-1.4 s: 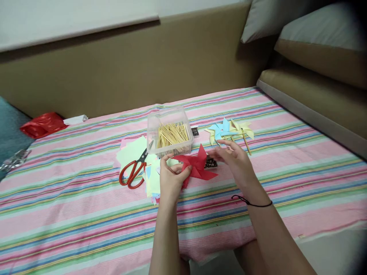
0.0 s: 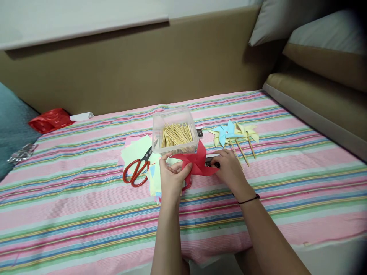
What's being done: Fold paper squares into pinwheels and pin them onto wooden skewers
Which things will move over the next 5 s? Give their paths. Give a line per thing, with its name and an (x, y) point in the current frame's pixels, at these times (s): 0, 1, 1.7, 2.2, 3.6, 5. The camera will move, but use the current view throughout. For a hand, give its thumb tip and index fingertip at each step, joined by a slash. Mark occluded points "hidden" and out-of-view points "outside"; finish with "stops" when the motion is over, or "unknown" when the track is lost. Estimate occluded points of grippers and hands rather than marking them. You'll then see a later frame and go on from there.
right hand: (215, 163)/(211, 167) (215, 164)/(211, 166) (217, 160)/(216, 163) (227, 151)/(226, 152) (201, 165)/(199, 166) (200, 164)/(199, 166)

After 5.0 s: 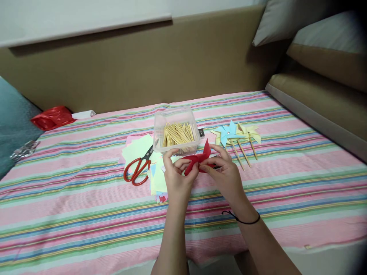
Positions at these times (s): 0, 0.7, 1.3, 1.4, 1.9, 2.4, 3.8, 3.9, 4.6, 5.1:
red paper pinwheel: (198, 160) (198, 159) (198, 159) (198, 159) (198, 158) (197, 158) (202, 162) (202, 162) (203, 163) (202, 166)
right hand: (201, 163)/(201, 166) (202, 162)/(201, 165) (202, 162)/(202, 165) (202, 162)/(201, 166) (202, 161)/(202, 166) (203, 161)/(202, 166) (203, 167)/(220, 148) (202, 167)/(219, 148) (203, 166)/(217, 149) (204, 165)/(215, 148)

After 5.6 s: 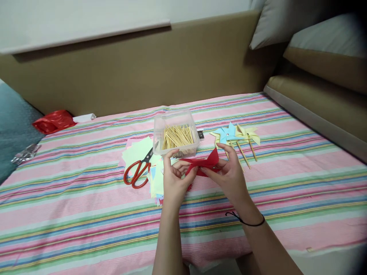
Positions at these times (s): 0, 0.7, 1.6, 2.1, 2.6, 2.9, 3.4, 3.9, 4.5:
red paper pinwheel: (201, 163) (199, 164) (198, 163) (188, 159) (143, 169) (130, 173) (126, 175) (128, 178) (159, 177)
wooden skewer: hidden hidden hidden hidden hidden hidden hidden (170, 124) (204, 172)
left hand: (197, 166)/(179, 151) (197, 166)/(177, 150) (201, 167)/(181, 151) (183, 162)/(163, 149) (141, 167)/(139, 169) (130, 172)/(125, 170) (121, 176)/(119, 171) (125, 176)/(121, 171) (154, 173)/(150, 154)
right hand: (202, 167)/(216, 146) (205, 165)/(213, 148) (202, 166)/(213, 147) (208, 163)/(222, 145) (212, 159)/(221, 148) (185, 138)/(185, 139) (177, 140)/(179, 136) (168, 123)/(171, 128) (206, 171)/(207, 169)

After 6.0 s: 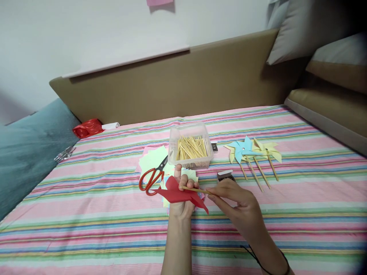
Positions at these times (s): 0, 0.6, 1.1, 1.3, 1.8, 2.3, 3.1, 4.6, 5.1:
red paper pinwheel: (179, 195) (176, 198) (175, 200) (176, 196) (187, 171) (195, 168) (191, 171) stops
metal thumbtack: hidden hidden hidden hidden (186, 173) (195, 168) hidden (188, 169) (189, 169)
wooden skewer: (202, 191) (197, 194) (195, 196) (196, 195) (200, 191) (205, 189) (200, 191) (204, 188) (210, 185)
left hand: (180, 180)/(177, 164) (176, 176)/(175, 168) (173, 179)/(171, 168) (175, 182)/(171, 164) (180, 172)/(172, 163) (193, 169)/(182, 162) (191, 170)/(174, 162) (179, 173)/(180, 163) (181, 174)/(183, 166)
right hand: (211, 195)/(203, 189) (210, 198)/(202, 194) (208, 199)/(199, 197) (208, 198)/(201, 194) (204, 200)/(201, 201) (206, 198)/(205, 200) (202, 200)/(201, 200) (210, 195)/(209, 199) (216, 190)/(214, 190)

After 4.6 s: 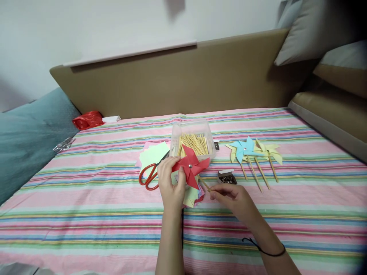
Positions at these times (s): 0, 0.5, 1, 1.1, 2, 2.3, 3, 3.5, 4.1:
red paper pinwheel: (190, 166) (191, 167) (190, 168) (190, 168) (206, 151) (200, 154) (213, 146) (263, 144) (265, 145)
metal thumbtack: (190, 166) (191, 166) (189, 168) (189, 168) (206, 151) (200, 154) (213, 146) (263, 144) (265, 145)
wooden skewer: (205, 185) (211, 182) (208, 182) (208, 182) (217, 171) (212, 175) (223, 167) (267, 165) (269, 166)
small white box: hidden (186, 182) (186, 182) (186, 182) (186, 182) (186, 182) (186, 182) (207, 181) (206, 179)
left hand: (181, 169)/(183, 158) (183, 170)/(185, 162) (180, 170)/(184, 163) (180, 170)/(184, 163) (179, 164)/(178, 165) (183, 163)/(183, 163) (194, 167)/(194, 168) (211, 189)/(208, 174) (210, 185)/(207, 166)
right hand: (211, 192)/(209, 196) (217, 188)/(215, 187) (217, 189)/(214, 189) (216, 189)/(214, 190) (221, 179)/(219, 178) (217, 181)/(214, 181) (227, 176)/(224, 175) (267, 175)/(269, 172) (269, 177)/(270, 173)

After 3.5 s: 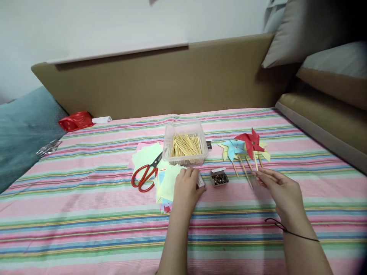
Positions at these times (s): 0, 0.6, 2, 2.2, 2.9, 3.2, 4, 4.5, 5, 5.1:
small white box: (200, 181) (199, 179) (175, 183) stops
pale green paper square: (172, 182) (172, 182) (172, 182) (172, 182) (172, 182) (172, 182) (172, 182) (172, 182) (182, 184) (182, 184)
left hand: (204, 188)/(201, 174) (203, 184)/(200, 166) (179, 188)/(170, 171) (180, 187)/(173, 171) stops
right hand: (256, 172)/(258, 169) (258, 174)/(259, 171) (256, 173)/(258, 169) (257, 173)/(259, 169) (261, 172)/(266, 167) (256, 172)/(261, 164) (227, 169)/(226, 166) (192, 187)/(196, 199) (189, 193)/(193, 201) (189, 194)/(193, 200)

